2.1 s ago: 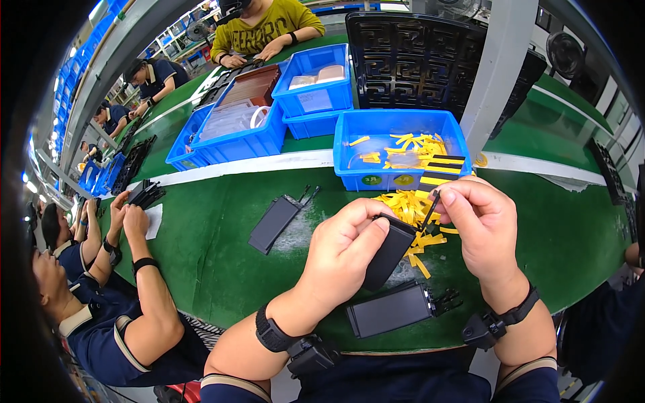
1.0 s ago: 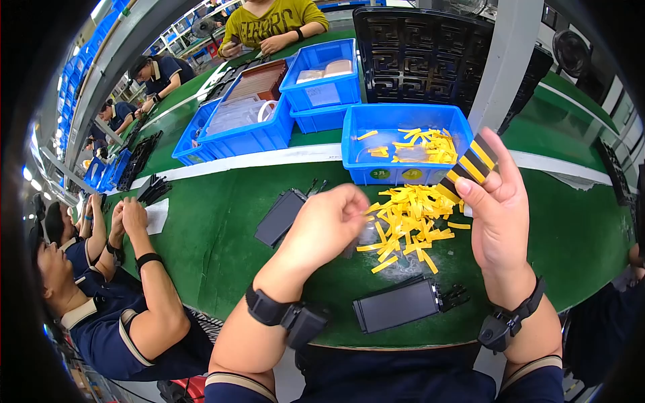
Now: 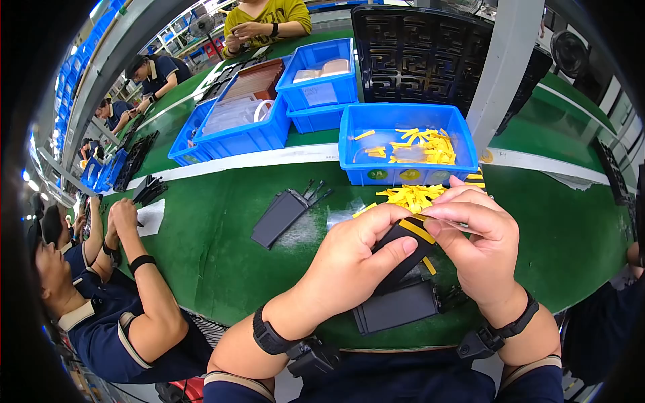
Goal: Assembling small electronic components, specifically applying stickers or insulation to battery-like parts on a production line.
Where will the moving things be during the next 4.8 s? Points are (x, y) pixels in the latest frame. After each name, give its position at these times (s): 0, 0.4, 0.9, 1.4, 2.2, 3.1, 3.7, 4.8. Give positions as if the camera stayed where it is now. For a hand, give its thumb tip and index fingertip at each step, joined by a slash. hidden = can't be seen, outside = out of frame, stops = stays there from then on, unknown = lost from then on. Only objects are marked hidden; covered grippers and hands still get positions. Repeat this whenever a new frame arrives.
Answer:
black flat battery-like part with leads: (397, 254) (397, 256) (388, 249) (389, 241) (395, 248) (389, 247) (389, 247) (283, 208)
yellow and black striped sticker sheet: (445, 221) (441, 226) (418, 242) (434, 234) (446, 219) (461, 159) (453, 164) (429, 183)
left hand: (412, 243)/(411, 221) (414, 251)/(410, 221) (399, 235)/(398, 213) (399, 238)/(401, 205) (404, 239)/(402, 208) (381, 221)/(393, 220) (382, 219)/(394, 218) (283, 180)/(277, 164)
right hand: (430, 229)/(429, 216) (423, 230)/(430, 218) (435, 237)/(435, 228) (426, 238)/(432, 230) (436, 218)/(444, 216) (451, 195)/(450, 173) (453, 188)/(443, 176) (435, 205)/(448, 150)

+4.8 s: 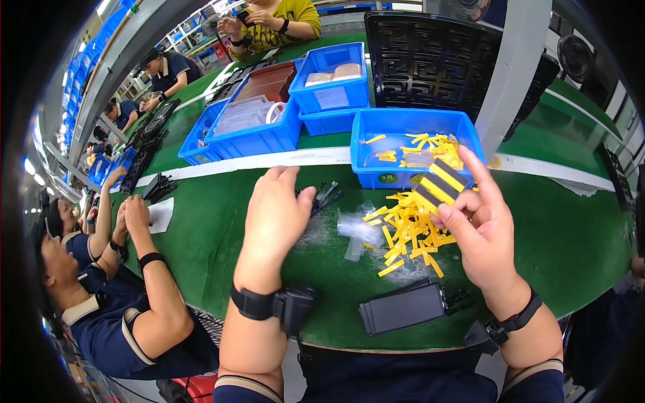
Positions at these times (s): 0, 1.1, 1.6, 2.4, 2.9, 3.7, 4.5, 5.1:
black flat battery-like part with leads: (404, 307) (410, 260) (408, 254) (407, 257) (400, 250) (404, 252) (402, 250) (397, 246)
yellow and black striped sticker sheet: (439, 187) (445, 220) (446, 220) (449, 228) (433, 238) (444, 243) (436, 240) (462, 176)
left hand: (298, 182)/(292, 165) (424, 265)/(414, 235) (415, 238)/(415, 219) (418, 243)/(417, 220) (407, 230)/(409, 213) (414, 242)/(418, 203) (406, 233)/(405, 209) (392, 221)/(400, 218)
right hand: (445, 210)/(458, 156) (441, 223)/(442, 207) (440, 228)/(438, 213) (433, 227)/(442, 216) (449, 225)/(449, 219) (445, 235)/(446, 232) (435, 238)/(440, 233) (454, 197)/(452, 182)

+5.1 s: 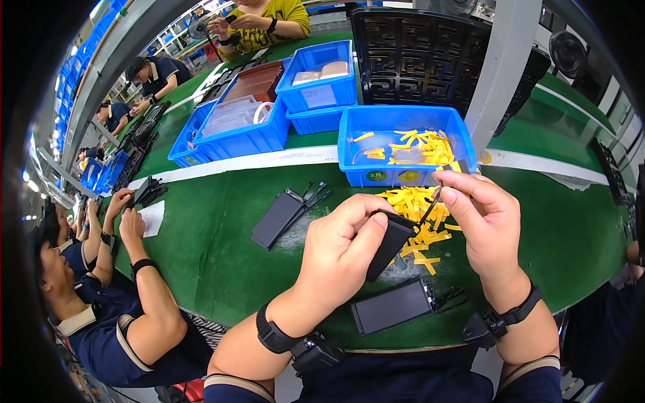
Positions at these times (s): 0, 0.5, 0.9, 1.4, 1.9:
black flat battery-like part with leads: (384, 246) (387, 250) (287, 208) (273, 216) (273, 216)
yellow and black striped sticker sheet: (450, 171) (444, 182) (442, 192) (422, 207) (424, 202)
left hand: (379, 219)/(387, 216) (385, 219)/(391, 216) (289, 184)/(289, 176) (373, 222)/(375, 210) (418, 295)/(405, 260)
right hand: (443, 193)/(440, 177) (447, 193)/(439, 192) (440, 200)/(435, 164) (430, 209)/(429, 198) (434, 208)/(434, 198)

